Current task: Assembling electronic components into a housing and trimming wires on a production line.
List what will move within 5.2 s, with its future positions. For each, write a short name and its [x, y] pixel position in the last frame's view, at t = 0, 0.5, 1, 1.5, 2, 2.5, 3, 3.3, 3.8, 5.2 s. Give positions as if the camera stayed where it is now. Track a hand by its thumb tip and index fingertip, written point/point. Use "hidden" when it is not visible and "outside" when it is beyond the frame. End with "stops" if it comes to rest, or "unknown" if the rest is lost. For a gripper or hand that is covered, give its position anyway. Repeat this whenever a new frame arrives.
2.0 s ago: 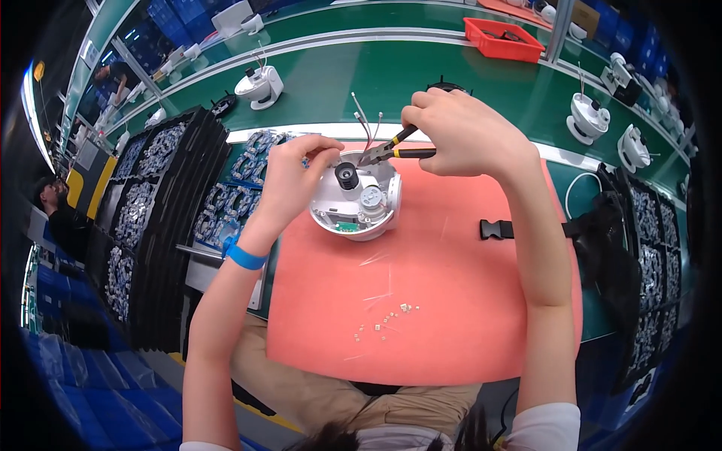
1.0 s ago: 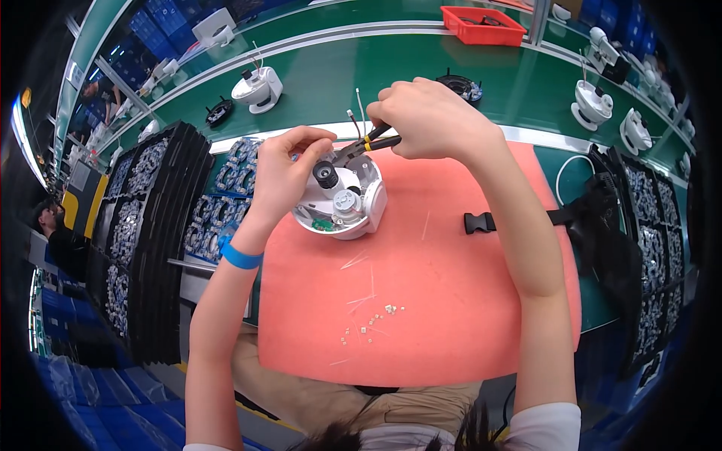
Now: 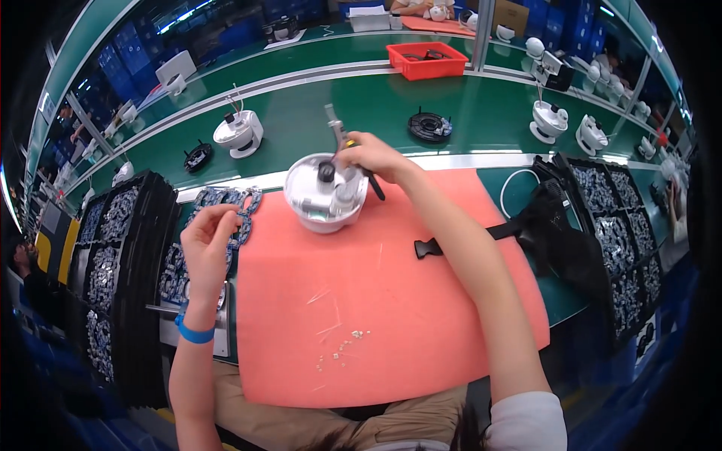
black and yellow cutting pliers: [351, 147] [399, 137] [303, 160] [278, 180] [265, 127] [284, 166] [302, 228] [330, 148] [324, 175] [322, 163]
white camera housing: [326, 193] [363, 122] [305, 155] stops
white camera housing: [238, 132] [238, 132] [238, 132] [238, 132] [268, 128] [263, 150] [236, 265] [265, 257] [287, 243] [278, 244]
left hand: [231, 214]/[236, 209] [294, 242]/[296, 238] [289, 240]/[298, 229] [296, 237]/[304, 257] [334, 260]/[322, 268] [338, 274]/[330, 269] [265, 306]/[258, 302] [272, 235]/[269, 221] [270, 198]/[268, 199] [250, 205]/[249, 204]
right hand: [338, 161]/[337, 153] [395, 116]/[399, 120] [271, 169]/[299, 139] [270, 220]/[270, 213] [282, 129]/[274, 119] [294, 161]/[287, 155] [314, 239]/[298, 213] [343, 172]/[337, 140] [349, 181]/[327, 159] [332, 184]/[331, 165]

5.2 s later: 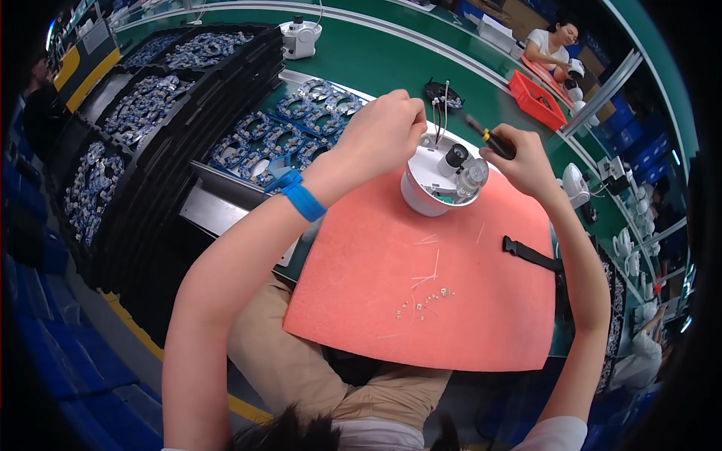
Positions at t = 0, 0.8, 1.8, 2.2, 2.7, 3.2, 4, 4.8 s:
black and yellow cutting pliers: [486, 134] [518, 158] [540, 175] [543, 187] [527, 203] [528, 204] [528, 203] [524, 198]
white camera housing: [443, 177] [477, 151] [525, 143] [547, 160] stops
left hand: [420, 125]/[413, 123] [392, 199]/[373, 192] [395, 190]/[375, 188] [396, 186]/[378, 169] [397, 155]/[388, 154] [416, 245]/[411, 230] [399, 329]/[433, 284] [464, 225]/[470, 223]
right hand: [486, 155]/[491, 141] [506, 165]/[503, 170] [540, 156]/[538, 163] [549, 171]/[546, 175] [508, 215]/[509, 201] [508, 218]/[508, 203] [508, 218]/[507, 201] [506, 208]/[503, 198]

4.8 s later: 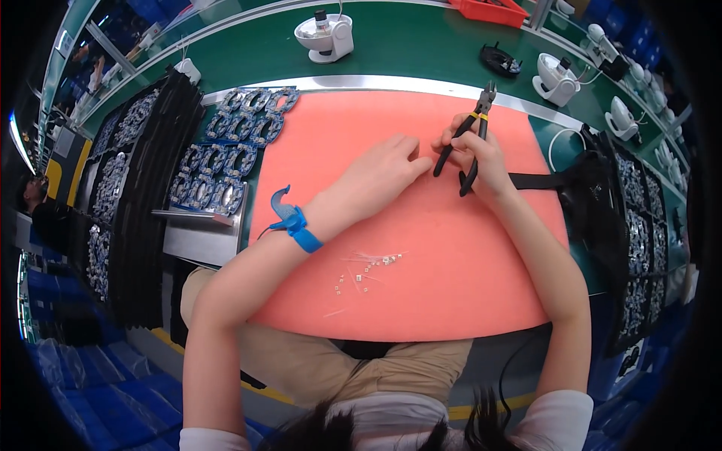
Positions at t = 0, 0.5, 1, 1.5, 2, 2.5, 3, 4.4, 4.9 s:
black and yellow cutting pliers: [478, 116] [476, 120] [476, 115] [477, 115] [476, 115] [478, 115] [479, 116] [472, 119] [481, 43]
white camera housing: [324, 36] [324, 36] [324, 36] [324, 36] [324, 36] [324, 36] [324, 36] [324, 36] [490, 44]
small white trimmed scraps: [368, 271] [368, 271] [368, 271] [373, 264] [377, 261] [386, 266] [377, 263] [367, 275] [367, 275]
left hand: [411, 173]/[418, 168] [395, 219]/[385, 212] [336, 312]/[325, 297] [344, 288]/[341, 285] [367, 276]/[386, 238] [377, 274]/[388, 261] [384, 250]/[386, 242] [354, 312]/[370, 310] [358, 330]/[371, 303]
right hand: [458, 136]/[453, 124] [456, 143]/[450, 130] [456, 135]/[451, 124] [457, 132]/[452, 124] [455, 132]/[451, 124] [457, 132]/[452, 124] [458, 132]/[453, 123] [449, 135]/[447, 127] [477, 59]/[486, 49]

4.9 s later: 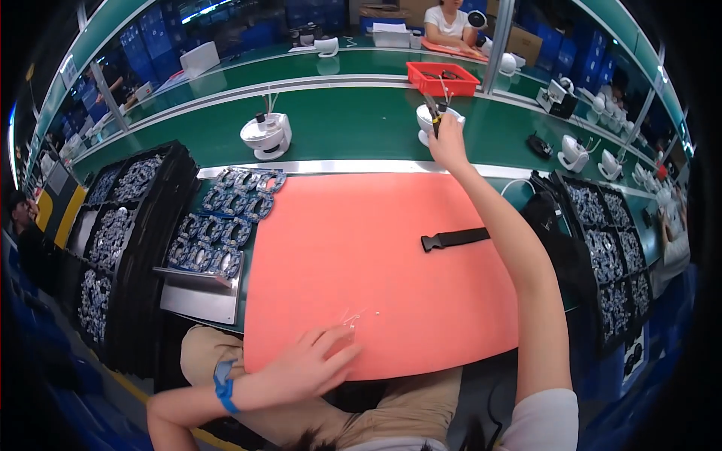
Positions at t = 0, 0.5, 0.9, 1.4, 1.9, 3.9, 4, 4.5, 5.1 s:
black and yellow cutting pliers: [435, 120] [423, 136] [371, 285] [363, 184] [347, 196] [411, 222] [409, 225] [421, 212] [423, 206]
white camera housing: [440, 122] [404, 119] [305, 245] [319, 244] [320, 243] [335, 239] [335, 239] [335, 239] [356, 220]
left hand: [348, 373]/[357, 348] [317, 295]/[314, 268] [295, 264]/[288, 245] [307, 228]/[302, 223] [300, 221]/[297, 218] [275, 329]/[282, 316] [282, 327]/[286, 316] [315, 295]/[312, 271] [318, 258]/[327, 237]
right hand: [433, 135]/[440, 124] [428, 138]/[423, 131] [377, 266]/[377, 260] [386, 179]/[369, 168] [376, 186]/[349, 177] [417, 233]/[412, 214] [414, 233]/[409, 215] [416, 219]/[418, 201] [412, 215]/[419, 197]

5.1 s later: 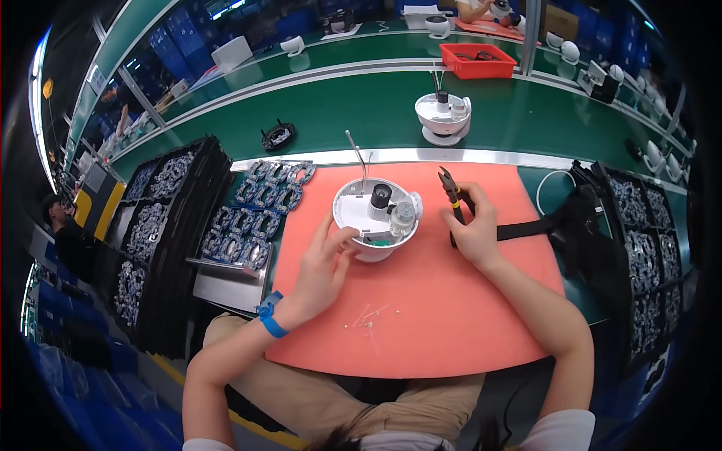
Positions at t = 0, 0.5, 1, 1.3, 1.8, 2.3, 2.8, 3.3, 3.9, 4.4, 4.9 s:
black and yellow cutting pliers: [456, 200] [445, 197] [481, 198] [478, 203] [432, 228] [435, 250] [433, 233] [357, 186] [365, 192] stops
white camera housing: [376, 218] [360, 125] [415, 124] stops
white camera housing: [443, 117] [443, 117] [443, 117] [473, 123] [344, 193] [337, 241] stops
left hand: [345, 253]/[353, 232] [361, 144]/[345, 134] [449, 147]/[461, 118] [468, 138]/[461, 124] [327, 232]/[325, 218] [317, 283]/[305, 250] [309, 229]/[309, 221] [312, 224]/[313, 218] [317, 203]/[312, 203] stops
right hand: [444, 209]/[452, 190] [436, 208]/[446, 191] [455, 191]/[465, 190] [455, 195]/[467, 194] [432, 243]/[444, 222] [463, 279]/[463, 236] [469, 242]/[474, 228] [414, 171]/[393, 144] [418, 177]/[401, 156] [418, 180]/[399, 157] [415, 184]/[399, 163]

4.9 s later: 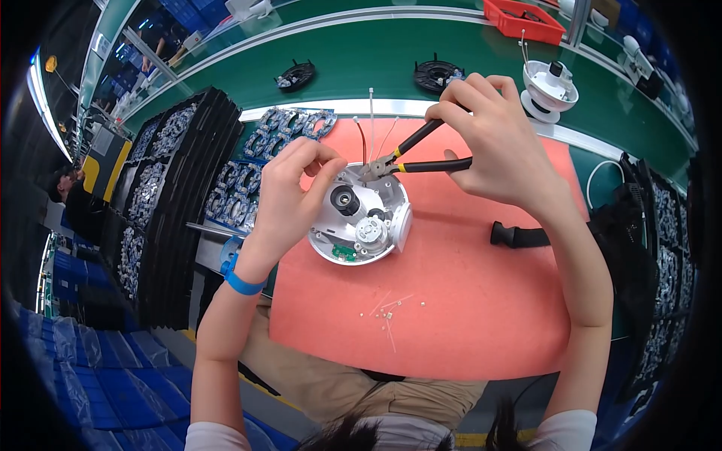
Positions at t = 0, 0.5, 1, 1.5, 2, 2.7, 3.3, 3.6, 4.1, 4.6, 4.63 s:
black and yellow cutting pliers: [398, 160] [398, 166] [397, 168] [436, 93] [424, 114] [514, 97] [485, 88] [472, 84] stops
white camera housing: [359, 214] [358, 215] [358, 214] [356, 215] [357, 213] [410, 81] [468, 77] stops
left hand: [338, 165]/[332, 163] [336, 165]/[331, 163] [330, 160]/[325, 160] [296, 219]/[296, 223] [325, 259]/[323, 246] [397, 109]/[386, 97] [413, 135]/[415, 125] [352, 267]/[356, 249] [393, 330]/[380, 291] [392, 316]/[392, 305] [393, 315]/[393, 306]
right hand: [461, 150]/[445, 123] [463, 155]/[459, 139] [465, 158]/[455, 143] [458, 122]/[457, 114] [436, 145]/[429, 145] [478, 111]/[471, 108] [459, 114]/[454, 112] [449, 117]/[444, 115] stops

